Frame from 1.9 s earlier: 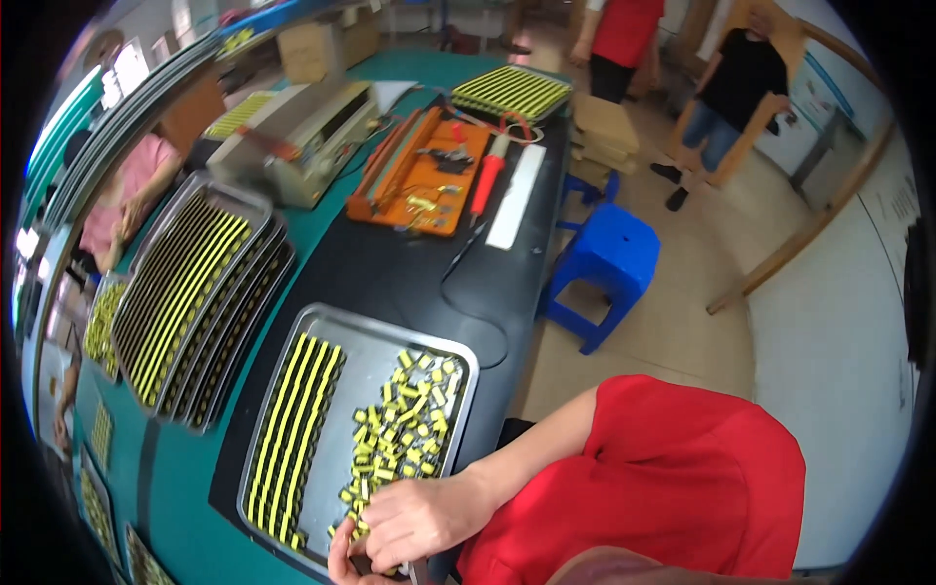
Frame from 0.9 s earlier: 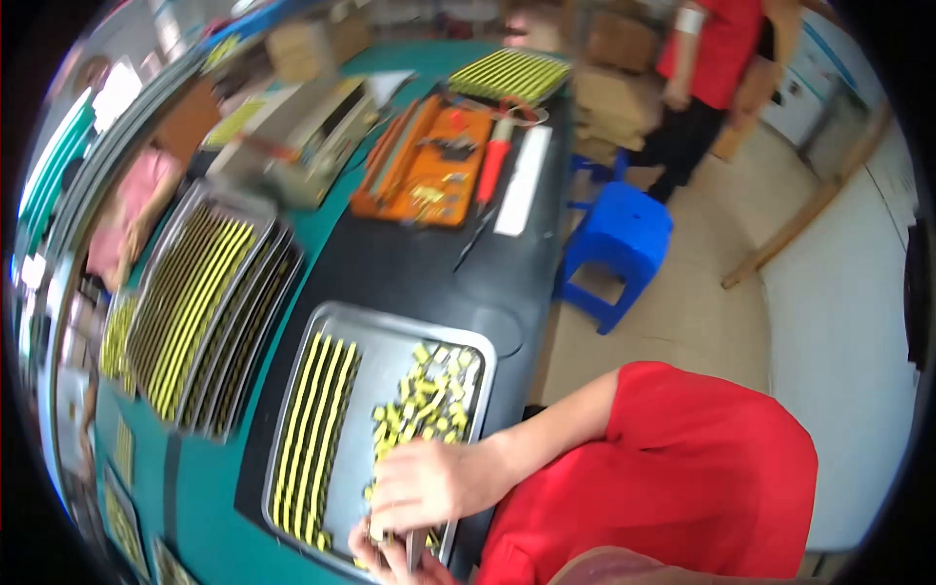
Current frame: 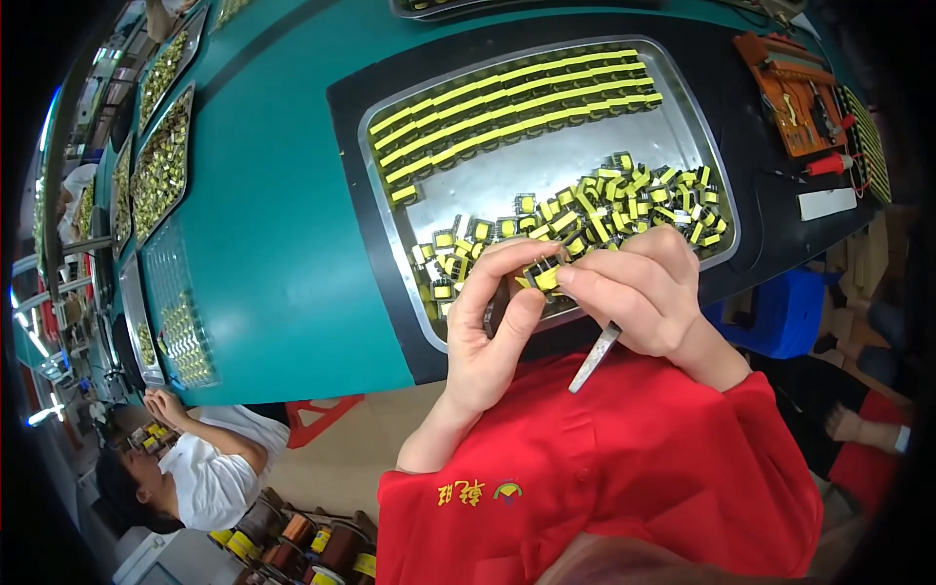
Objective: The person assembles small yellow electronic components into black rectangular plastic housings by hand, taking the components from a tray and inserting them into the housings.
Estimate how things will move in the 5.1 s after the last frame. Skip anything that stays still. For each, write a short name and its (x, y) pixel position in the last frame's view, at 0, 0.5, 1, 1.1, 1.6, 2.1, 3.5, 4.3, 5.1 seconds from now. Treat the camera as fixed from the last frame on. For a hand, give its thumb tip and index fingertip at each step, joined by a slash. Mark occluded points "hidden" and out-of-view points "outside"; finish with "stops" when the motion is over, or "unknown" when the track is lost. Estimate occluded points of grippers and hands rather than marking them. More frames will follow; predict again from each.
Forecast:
metal tweezers with red grip: (601, 348) (502, 181) (445, 185) (445, 186) (502, 229) (562, 264) (573, 327) (526, 362) (567, 334)
small dark square plate: (497, 309) (365, 289) (376, 289) (380, 289) (396, 289) hidden (484, 321) (475, 328) (483, 306)
small yellow and black transformer: (544, 276) (474, 196) (423, 189) stops
small yellow and black transformer: hidden hidden hidden hidden hidden (456, 278) (517, 310) (496, 328) (523, 290)
left hand: (540, 296)/(539, 247) (368, 262)/(365, 234) (382, 260)/(387, 233) (386, 257)/(392, 232) (415, 264)/(395, 233) (439, 285)/(453, 249) (384, 296)/(481, 204) (387, 336)/(461, 214) (517, 298)/(504, 271)
right hand: (574, 284)/(566, 268) (512, 188)/(491, 169) (472, 183)/(450, 168) (471, 183)/(449, 168) (533, 225)/(493, 215) (558, 253)/(520, 238) (538, 310)/(518, 290) (513, 331)/(499, 311) (556, 299)/(539, 271)

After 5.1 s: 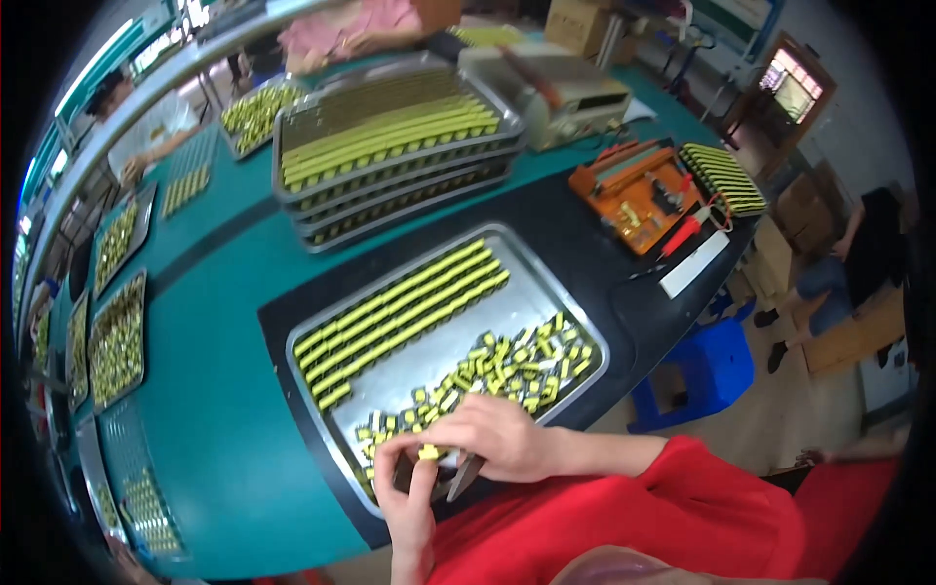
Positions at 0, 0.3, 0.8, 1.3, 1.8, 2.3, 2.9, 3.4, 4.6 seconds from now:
metal tweezers with red grip: (467, 474) (460, 455) (448, 484) (476, 485) (461, 498) (495, 445) (487, 452) (464, 443) (473, 435)
small yellow and black transformer: (429, 452) (426, 445) (418, 453) (422, 444) (416, 452) (400, 449) (413, 455) (424, 457) (435, 457)
left hand: (429, 460)/(413, 443) (425, 457)/(405, 434) (425, 458)/(406, 430) (437, 454)/(415, 427) (421, 461)/(401, 438) (393, 456)/(388, 431) (406, 456)/(423, 433) (416, 460)/(436, 439) (429, 456)/(448, 433)
right hand: (456, 453)/(426, 435) (445, 448)/(430, 429) (442, 462)/(427, 445) (457, 451)/(433, 441) (442, 461)/(428, 454) (471, 480)/(453, 495) (495, 421)/(457, 414) (477, 419)/(444, 411) (482, 409)/(449, 404)

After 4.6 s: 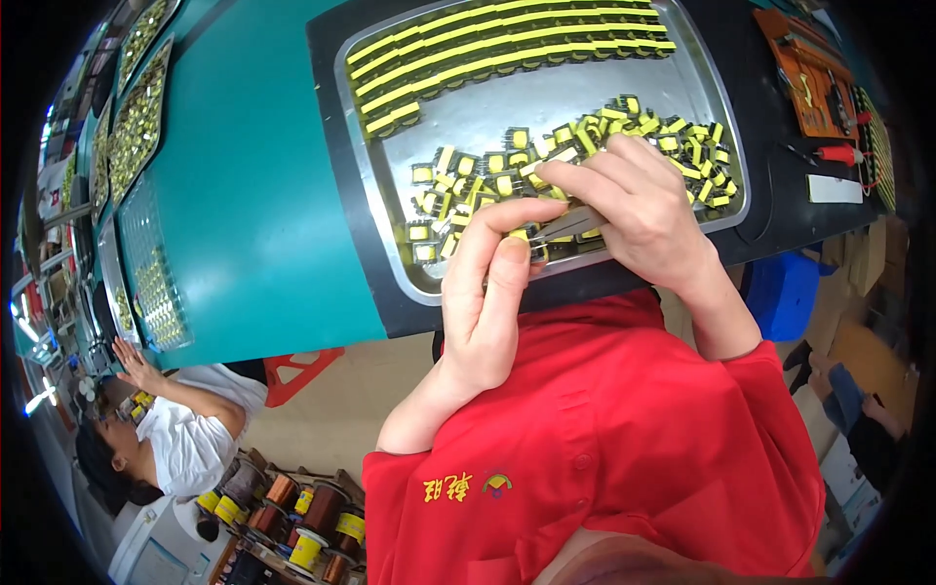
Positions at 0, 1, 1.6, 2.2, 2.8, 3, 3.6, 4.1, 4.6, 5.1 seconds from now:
metal tweezers with red grip: (573, 225) (540, 296) (504, 150) (504, 131) (504, 116) (504, 112) (603, 153) (608, 195) (579, 169) (588, 218)
small dark square plate: hidden (454, 256) (369, 242) (373, 232) (376, 224) (386, 226) (429, 237) (461, 268) (452, 262) (444, 257)
small yellow and black transformer: (526, 243) (483, 203) (448, 150) (439, 125) (432, 105) stops
small yellow and black transformer: hidden hidden hidden hidden hidden (520, 140) (476, 194) (480, 203) (512, 230) (511, 248)
left hand: (513, 238)/(549, 211) (497, 244)/(472, 186) (408, 212)/(390, 166) (360, 197)/(370, 181) (349, 198)/(361, 178) (352, 193)/(366, 175) (467, 215)/(458, 174) (452, 209)/(472, 172) (501, 237)/(527, 199) (322, 225)/(424, 130)
right hand: (594, 194)/(558, 170) (527, 218)/(501, 185) (497, 155)/(446, 129) (465, 113)/(453, 97) (528, 147)/(510, 135) (544, 132)/(509, 78) (535, 214)/(520, 143) (580, 191)/(542, 181) (536, 235)/(498, 183) (524, 274)/(514, 222)

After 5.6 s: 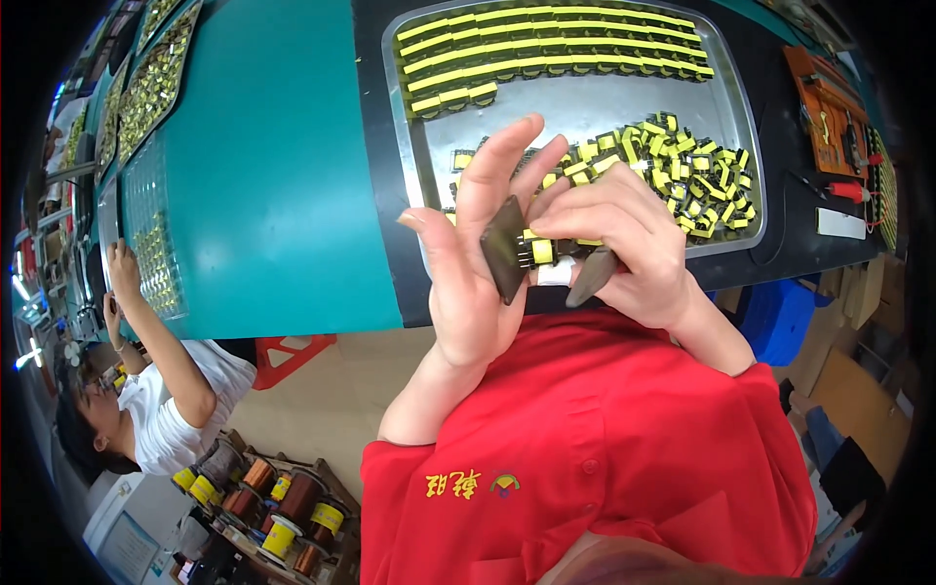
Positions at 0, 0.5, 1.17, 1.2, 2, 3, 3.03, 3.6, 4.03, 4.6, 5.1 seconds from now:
metal tweezers with red grip: (592, 275) (559, 293) (639, 324) (628, 328) (703, 256) hidden hidden hidden hidden hidden hidden
small dark square plate: (503, 249) (511, 230) (479, 269) (506, 262) (605, 188) hidden hidden hidden hidden hidden hidden
small yellow and black transformer: (538, 252) (527, 264) (597, 237) (600, 236) (666, 210) hidden hidden hidden hidden hidden hidden
left hand: (380, 212)/(517, 118) (479, 239)/(538, 147) (420, 247)/(414, 160) (485, 250)/(455, 156) (633, 198)/(615, 142) (569, 158)/(574, 143) (565, 156)/(571, 143) (605, 158)/(602, 145) (573, 151)/(575, 135) (557, 154)/(559, 138) (582, 163)/(588, 146)
right hand: (546, 270)/(550, 221) (538, 270)/(543, 237) (630, 273)/(638, 248) (623, 274)/(630, 247) (691, 235)/(730, 210) (763, 276)/(776, 230) (760, 274)/(773, 227) (744, 262)/(756, 215) (739, 252)/(755, 200) (736, 250)/(752, 203) (742, 247)/(745, 211)

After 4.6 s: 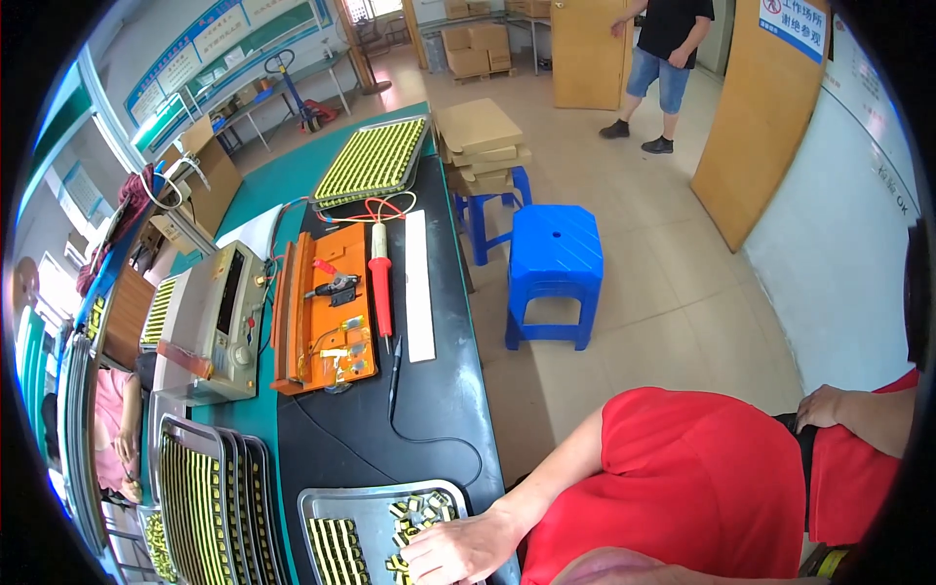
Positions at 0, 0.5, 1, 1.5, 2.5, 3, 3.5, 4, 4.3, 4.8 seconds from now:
metal tweezers with red grip: hidden hidden hidden hidden (486, 576) (466, 573) (448, 570) (430, 566) (437, 582) outside
small yellow and black transformer: hidden hidden hidden hidden (450, 578) (436, 568) (438, 584) outside outside outside
right hand: outside outside outside outside (470, 564)/(437, 577) (442, 551)/(422, 562) (447, 570)/(423, 577) (440, 582)/(417, 582) outside outside

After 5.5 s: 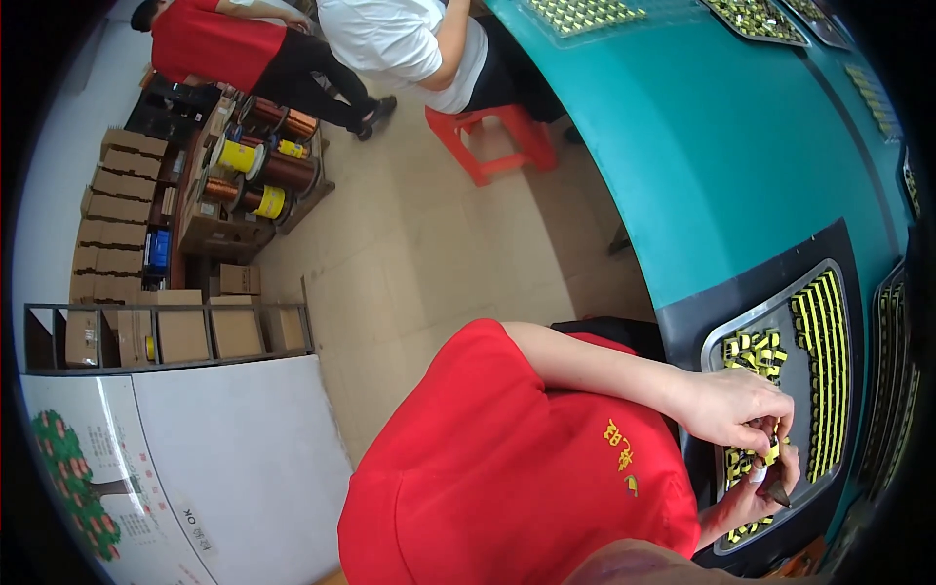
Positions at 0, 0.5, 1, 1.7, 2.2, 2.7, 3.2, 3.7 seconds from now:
metal tweezers with red grip: (777, 490) (770, 484) (735, 470) (753, 459) (806, 432) (798, 407) (798, 393) (800, 363)
small dark square plate: hidden hidden hidden (789, 254) (775, 227) (776, 233) (776, 218) (774, 213)
small yellow and black transformer: (769, 452) (761, 442) (738, 434) (752, 435) (801, 408) (792, 392) (791, 382) hidden
left hand: (757, 454)/(771, 433) (749, 446)/(767, 430) (725, 424)/(752, 419) (802, 272)/(817, 261) (804, 238)/(810, 239) (802, 255)/(807, 255) (801, 240)/(805, 240) (800, 233)/(802, 232)
right hand: (763, 461)/(784, 449) (750, 453)/(772, 445) (727, 452)/(753, 439) (741, 449)/(765, 428) (795, 434)/(813, 416) (790, 413)/(808, 400) (788, 410)/(807, 391) (796, 383)/(811, 374)

